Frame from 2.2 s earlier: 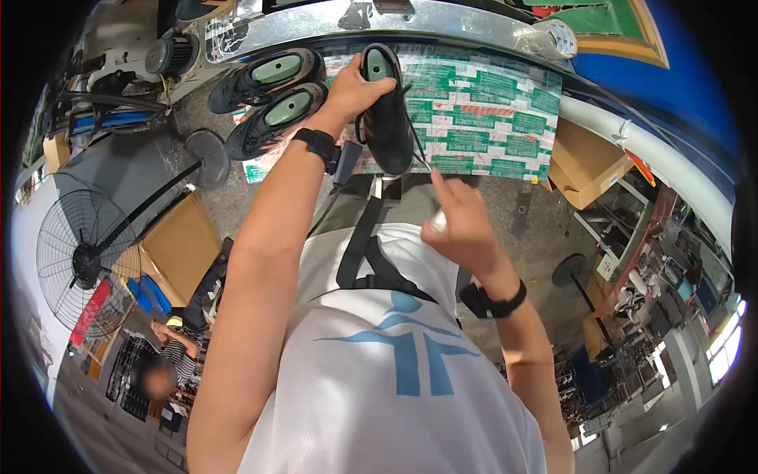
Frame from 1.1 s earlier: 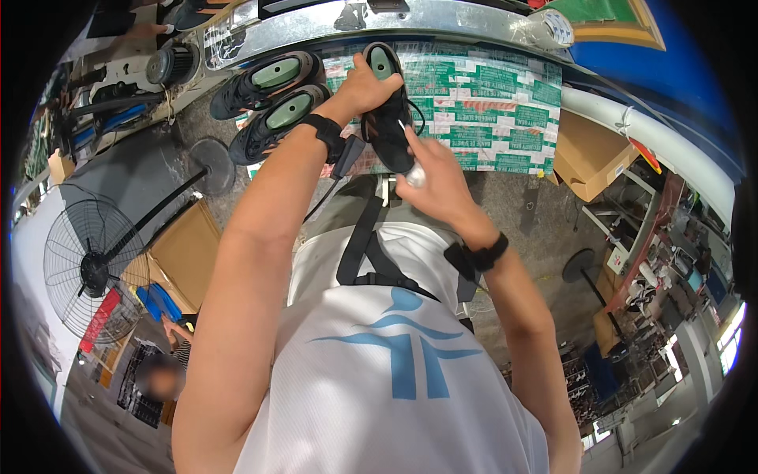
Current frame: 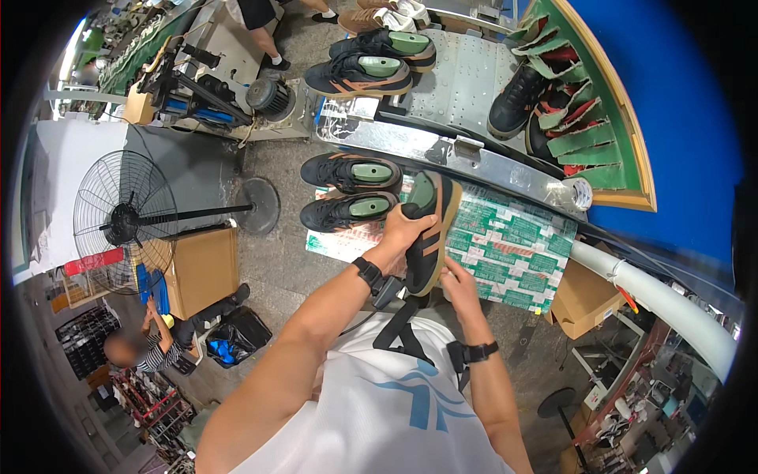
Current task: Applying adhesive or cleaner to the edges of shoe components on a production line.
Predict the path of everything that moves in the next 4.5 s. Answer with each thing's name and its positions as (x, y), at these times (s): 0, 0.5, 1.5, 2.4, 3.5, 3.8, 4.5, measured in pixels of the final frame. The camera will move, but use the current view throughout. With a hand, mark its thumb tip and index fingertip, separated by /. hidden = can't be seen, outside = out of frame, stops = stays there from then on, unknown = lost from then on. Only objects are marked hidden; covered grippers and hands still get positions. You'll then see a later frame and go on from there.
black sneaker with orange stripes on a green last: (430, 231) (346, 107) (357, 126) stops
black sneaker with orange stripes on a green last: (518, 101) (518, 101) (511, 97) (453, 240) stops
white-wrapped tool with a thin metal tip: hidden hidden hidden (472, 304) (392, 287) (445, 281) (440, 286)
left hand: (436, 217)/(426, 214) (354, 120)/(364, 91) (506, 97)/(502, 90) (450, 244)/(432, 238) (465, 221)/(457, 195) (472, 232)/(452, 188) (470, 229)/(453, 188)
right hand: (440, 279)/(442, 259) (447, 296)/(443, 285) (469, 321)/(469, 308) (453, 302)/(475, 284) (378, 292)/(390, 263) (430, 281)/(461, 251) (427, 285)/(453, 254)

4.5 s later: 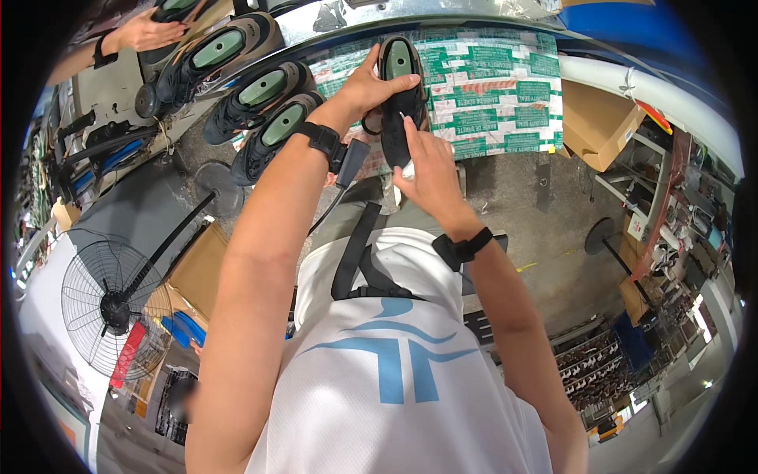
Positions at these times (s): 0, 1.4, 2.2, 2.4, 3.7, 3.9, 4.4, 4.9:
black sneaker with orange stripes on a green last: (218, 58) (218, 58) (218, 58) (218, 58) outside stops
black sneaker with orange stripes on a green last: (402, 104) (406, 105) (365, 156) (297, 183) (266, 153) (246, 154) outside outside
white-wrapped tool with a thin metal tip: (409, 167) (434, 188) (468, 86) (467, 85) (461, 78) stops
left hand: (417, 81)/(374, 48) (428, 81)/(382, 56) (377, 169)/(362, 123) (318, 203)/(286, 155) (279, 181)/(251, 139) (255, 174)/(229, 139) outside outside
right hand: (400, 170)/(409, 118) (421, 192)/(433, 146) (450, 93)/(472, 60) (438, 83)/(445, 47) unknown

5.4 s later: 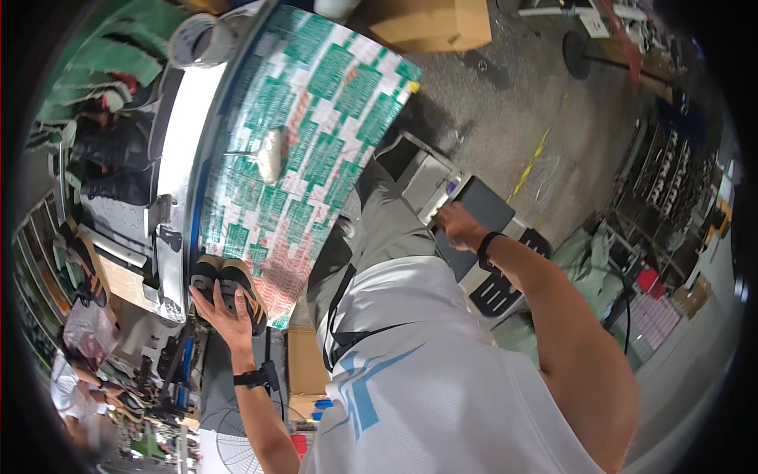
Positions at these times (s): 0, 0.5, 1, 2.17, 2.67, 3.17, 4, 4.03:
dark chair with a slotted backrest and metal frame: (476, 225) (464, 223) (452, 229) hidden hidden hidden hidden hidden
left hand: (234, 290)/(199, 281) (236, 278)/(208, 268) (241, 281)/(212, 273) (317, 294)/(303, 290) (374, 288)/(378, 280) (391, 296)/(396, 289) (271, 315)/(249, 330) (267, 309)/(241, 326)
right hand: (449, 233)/(440, 217) (432, 239)/(428, 233) (396, 259)/(393, 246) (447, 136)/(443, 132) (488, 163)/(485, 158) (503, 182)/(502, 176) (394, 146)/(387, 144) (381, 150)/(373, 146)

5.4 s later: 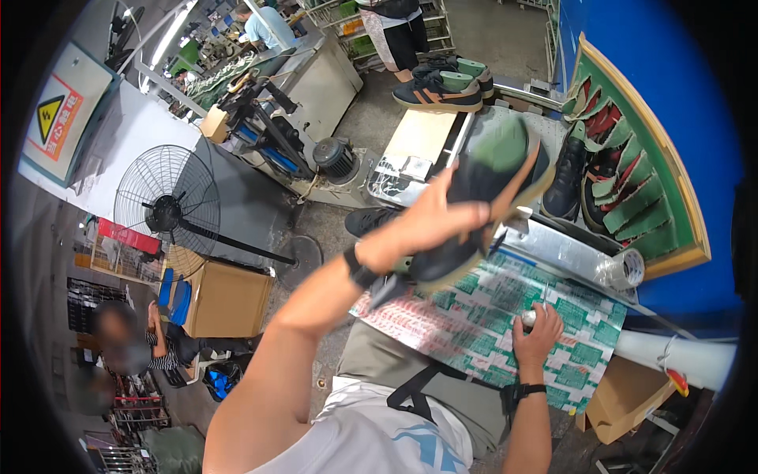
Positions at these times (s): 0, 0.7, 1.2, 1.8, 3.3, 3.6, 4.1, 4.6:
black sneaker with orange stripes on a green last: (483, 199) (454, 318) (446, 318) (455, 312) stops
white-wrapped tool with a thin metal tip: (529, 318) (485, 394) (440, 355) (401, 368) (438, 369) (436, 367) (434, 346) (442, 368)
left hand: (487, 214)/(481, 173) (455, 317)/(438, 316) (401, 310)/(400, 303) (475, 286)/(478, 250) (478, 289)/(473, 245) stops
right hand: (520, 319)/(537, 305) (505, 382)/(489, 380) (431, 355)/(452, 320) (391, 366)/(417, 336) (425, 371)/(449, 336) (430, 366)/(454, 330) (423, 347)/(445, 328) (432, 366)/(458, 332)

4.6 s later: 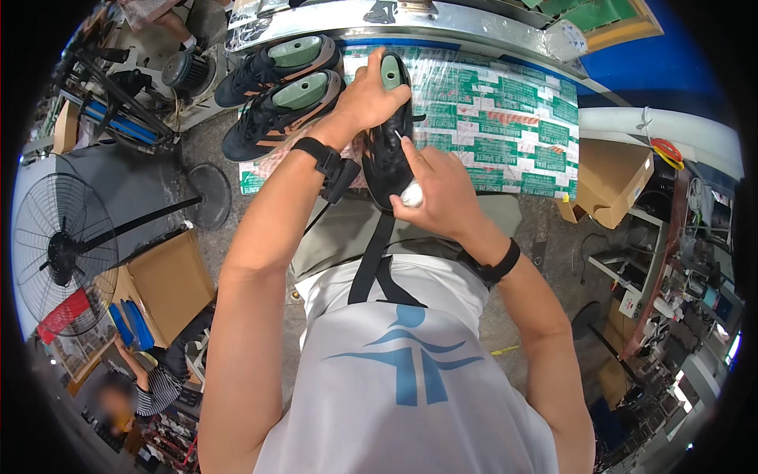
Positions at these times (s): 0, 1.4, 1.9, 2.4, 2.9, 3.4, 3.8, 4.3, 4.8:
black sneaker with orange stripes on a green last: (387, 133) (370, 133) outside outside stops
black sneaker with orange stripes on a green last: outside outside outside outside outside (406, 126) (409, 132) stops
white-wrapped tool with a thin metal tip: (412, 193) (488, 149) (483, 157) (483, 159) (480, 155) (483, 145) (443, 184) (420, 179) (417, 206)
left hand: (403, 91)/(375, 51) (376, 125)/(348, 111) outside outside outside (420, 146)/(384, 110) (406, 145)/(391, 142) (422, 93)/(402, 58) (423, 100)/(404, 71)
right hand: (398, 199)/(408, 143) (476, 146)/(503, 119) (470, 157)/(502, 124) (467, 159)/(500, 127) (465, 155)/(499, 122) (470, 143)/(501, 113) (421, 197)/(439, 140) (400, 188)/(419, 134) (392, 207)/(410, 165)

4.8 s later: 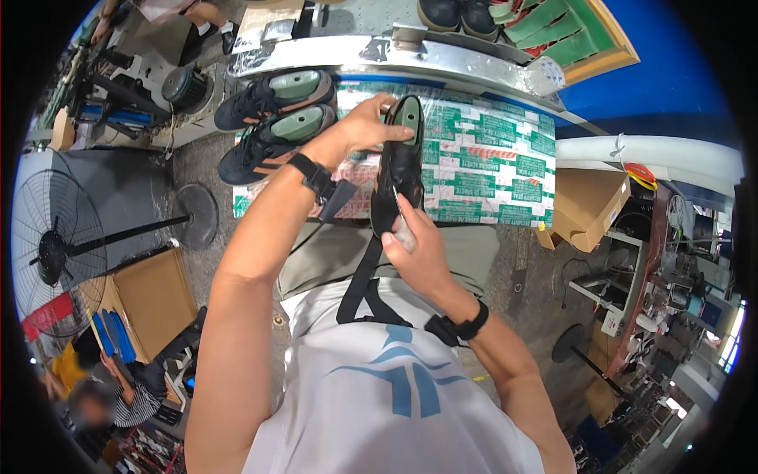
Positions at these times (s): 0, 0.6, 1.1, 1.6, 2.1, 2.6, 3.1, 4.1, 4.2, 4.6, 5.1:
black sneaker with orange stripes on a green last: (399, 166) (397, 164) (392, 170) (393, 165) (397, 165) (395, 162) (393, 163) (388, 167) (384, 169) (342, 54) outside
white-wrapped tool with a thin metal tip: (404, 233) (424, 218) (445, 278) (404, 228) (397, 232) (389, 236) (412, 221) (406, 216) (425, 199) (466, 183) (461, 182)
left hand: (413, 135)/(397, 106) (416, 131)/(397, 102) (411, 129)/(390, 96) (420, 130)/(393, 94) (419, 127)/(392, 93) (421, 130)/(395, 96) (417, 129)/(394, 97) (414, 171)/(376, 138) (408, 167)/(383, 142) (366, 69)/(359, 27) outside
right hand: (381, 234)/(398, 196) (400, 220)/(423, 179) (428, 287)/(448, 230) (387, 235)/(406, 182) (389, 194)/(395, 178) (371, 243)/(385, 198) (392, 229)/(414, 179) (392, 220)/(405, 201) (409, 204)/(420, 183) (458, 180)/(471, 162) (455, 179)/(467, 163)

